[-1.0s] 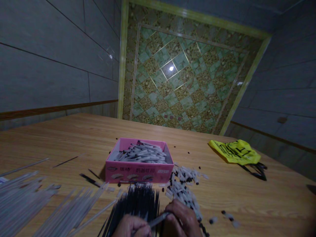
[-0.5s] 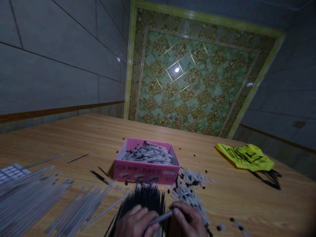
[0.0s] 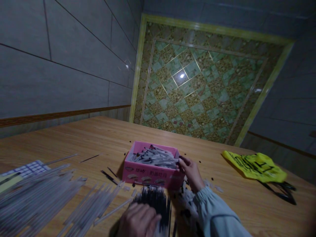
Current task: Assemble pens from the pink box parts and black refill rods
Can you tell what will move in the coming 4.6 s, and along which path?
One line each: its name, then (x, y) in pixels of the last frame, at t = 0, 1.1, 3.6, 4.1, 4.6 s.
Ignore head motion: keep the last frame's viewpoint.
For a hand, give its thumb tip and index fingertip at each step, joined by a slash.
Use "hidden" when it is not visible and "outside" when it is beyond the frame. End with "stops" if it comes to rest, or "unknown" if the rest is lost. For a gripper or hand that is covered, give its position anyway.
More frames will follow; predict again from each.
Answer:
left hand: (152, 206)/(152, 212) (136, 192)/(142, 185) (154, 201)/(150, 199) (153, 202)/(151, 201) (157, 205)/(152, 205)
right hand: (179, 158)/(179, 156) (190, 218)/(187, 218) unknown

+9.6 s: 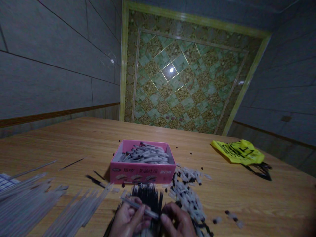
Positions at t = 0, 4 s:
translucent pen barrel: (140, 207) (156, 204)
left hand: (147, 202)/(141, 203) (108, 190)/(106, 183)
right hand: (163, 214)/(165, 221) (176, 197)/(177, 216)

